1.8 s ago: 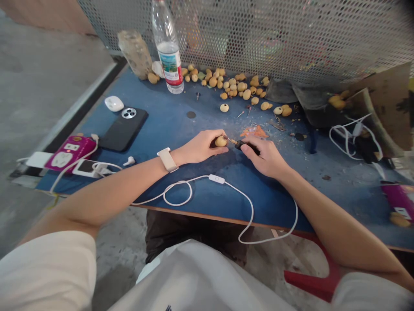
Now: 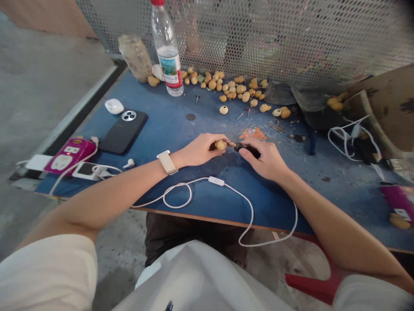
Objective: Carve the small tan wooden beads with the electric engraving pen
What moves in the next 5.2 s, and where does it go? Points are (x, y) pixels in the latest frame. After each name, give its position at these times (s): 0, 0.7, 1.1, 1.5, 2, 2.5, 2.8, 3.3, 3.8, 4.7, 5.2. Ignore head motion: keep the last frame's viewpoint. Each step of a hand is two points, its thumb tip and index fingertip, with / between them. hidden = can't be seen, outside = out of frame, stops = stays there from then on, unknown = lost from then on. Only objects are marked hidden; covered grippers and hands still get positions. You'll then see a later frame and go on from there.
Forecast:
small tan wooden bead: (221, 145) (220, 146) (220, 144) (220, 135) (223, 136) (223, 137) (225, 141) (235, 148) (231, 139) (217, 134) (224, 160)
black electric engraving pen: (246, 149) (247, 149) (248, 148) (249, 144) (246, 145) (246, 147) (254, 140) (250, 141) (254, 137) (249, 140) (249, 140)
left hand: (224, 152)/(231, 148) (221, 152)/(230, 147) (221, 149)/(225, 148) (224, 141)/(217, 144) (230, 143)/(219, 149) (229, 142)/(218, 150) (231, 148)/(217, 151) (232, 153)/(234, 149) (234, 143)/(233, 136) (220, 140)/(220, 139) (226, 187)/(218, 167)
right hand: (236, 149)/(236, 152) (237, 151)/(237, 150) (238, 149)/(238, 148) (240, 145)/(240, 144) (243, 145)/(242, 152) (239, 147)/(238, 150) (237, 146)/(241, 145) (228, 152)/(235, 146) (247, 137)/(244, 146) (240, 140)/(241, 144) (240, 138)/(243, 145)

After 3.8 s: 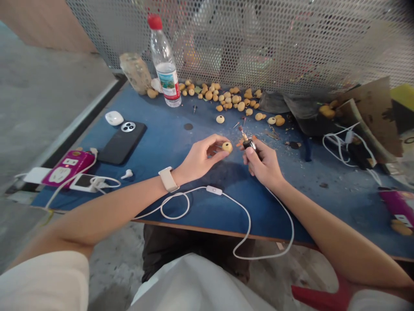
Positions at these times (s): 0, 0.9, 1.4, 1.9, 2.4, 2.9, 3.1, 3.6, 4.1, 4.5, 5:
small tan wooden bead: (227, 148) (213, 144) (221, 169) (219, 156) hidden hidden hidden hidden hidden hidden (212, 138)
white cable with inline switch: (214, 190) (214, 190) (214, 190) (214, 190) (214, 193) (213, 184) (210, 179) (213, 169) stops
left hand: (230, 152)/(229, 145) (217, 149)/(217, 148) (224, 196)/(215, 175) (222, 163)/(219, 162) (220, 195)/(217, 173) (222, 188)/(213, 161) (218, 178)/(211, 155) (218, 169)/(208, 169) (214, 166)/(205, 160) (215, 169)/(203, 143) (210, 142)/(215, 140)
right hand: (242, 146)/(240, 154) (236, 149)/(238, 152) (236, 147)/(240, 153) (237, 146)/(243, 153) (237, 146)/(240, 150) (239, 144)/(240, 149) (240, 143)/(240, 148) (239, 145)/(242, 149) (236, 150)/(237, 149) stops

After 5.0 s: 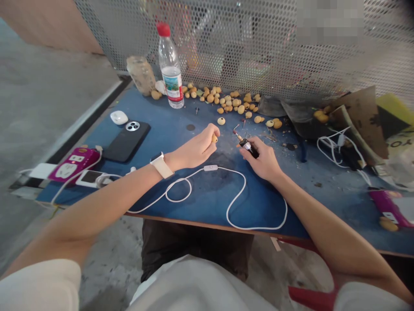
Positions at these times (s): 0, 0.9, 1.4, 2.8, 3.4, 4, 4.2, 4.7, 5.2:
small tan wooden bead: (214, 138) (215, 148) (216, 148) (219, 157) (221, 155) (223, 168) (219, 158) stops
black electric engraving pen: (248, 147) (241, 155) (240, 156) (243, 158) (245, 156) (249, 157) (245, 157) stops
left hand: (213, 142)/(217, 140) (216, 154)/(214, 147) (218, 156)/(218, 148) (224, 164)/(221, 156) (220, 163)/(221, 153) (221, 173)/(219, 164) (218, 164)/(217, 155) stops
right hand: (237, 148)/(239, 147) (233, 156)/(232, 154) (232, 158)/(231, 155) (235, 162)/(231, 157) (236, 161)/(233, 156) (237, 161)/(237, 154) (235, 162)/(235, 157) stops

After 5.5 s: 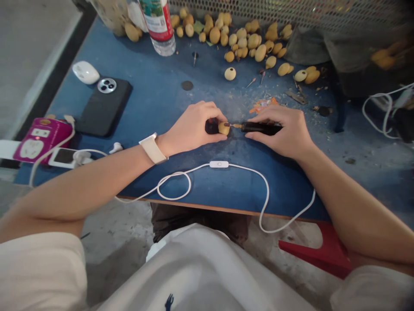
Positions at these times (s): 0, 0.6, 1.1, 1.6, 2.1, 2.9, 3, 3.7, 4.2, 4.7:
left hand: (222, 137)/(224, 127) (223, 137)/(224, 126) (223, 137)/(225, 128) (224, 136)/(227, 127) (223, 137)/(225, 126) (220, 136)/(220, 128) (219, 136)/(219, 127) (217, 136)/(213, 129) (219, 135)/(215, 130) (221, 136)/(220, 131)

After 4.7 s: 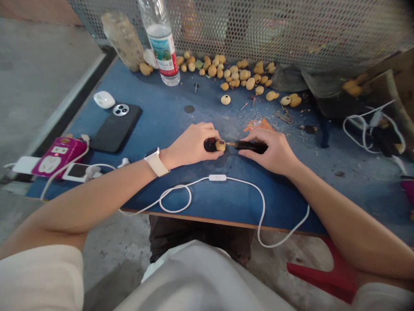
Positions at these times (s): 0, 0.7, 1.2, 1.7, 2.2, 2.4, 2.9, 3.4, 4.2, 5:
black electric engraving pen: (248, 146) (248, 145) (248, 145) (248, 147) (248, 147) (248, 149) (249, 143) (253, 139) (247, 145) (253, 140)
left hand: (220, 151)/(218, 146) (221, 151)/(219, 146) (220, 151)/(219, 146) (221, 151)/(218, 147) (221, 149)/(220, 147) (221, 149)/(220, 148) (220, 151)/(219, 146) (215, 149)/(221, 140) (228, 154)/(234, 151) (231, 148)/(230, 139)
right hand: (235, 152)/(241, 146) (236, 151)/(240, 146) (236, 150)/(239, 145) (236, 152)/(240, 147) (236, 151)/(241, 146) (235, 154)/(241, 149) (238, 147)/(244, 142) (241, 145)/(246, 136) (225, 150)/(234, 149) (248, 137)/(248, 151)

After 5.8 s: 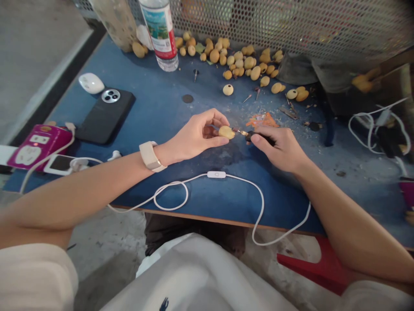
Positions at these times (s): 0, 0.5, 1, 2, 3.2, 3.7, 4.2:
black electric engraving pen: (257, 137) (257, 139) (256, 138) (253, 141) stops
left hand: (236, 142)/(224, 129) (236, 140)/(236, 122) (232, 143)/(234, 127) (234, 149)/(226, 134) (231, 149)/(232, 135) (231, 147)/(235, 133) (235, 146)/(239, 136)
right hand: (245, 136)/(251, 148) (246, 137)/(250, 148) (245, 135)/(250, 147) (240, 140)/(245, 149) (239, 143)/(243, 152) stops

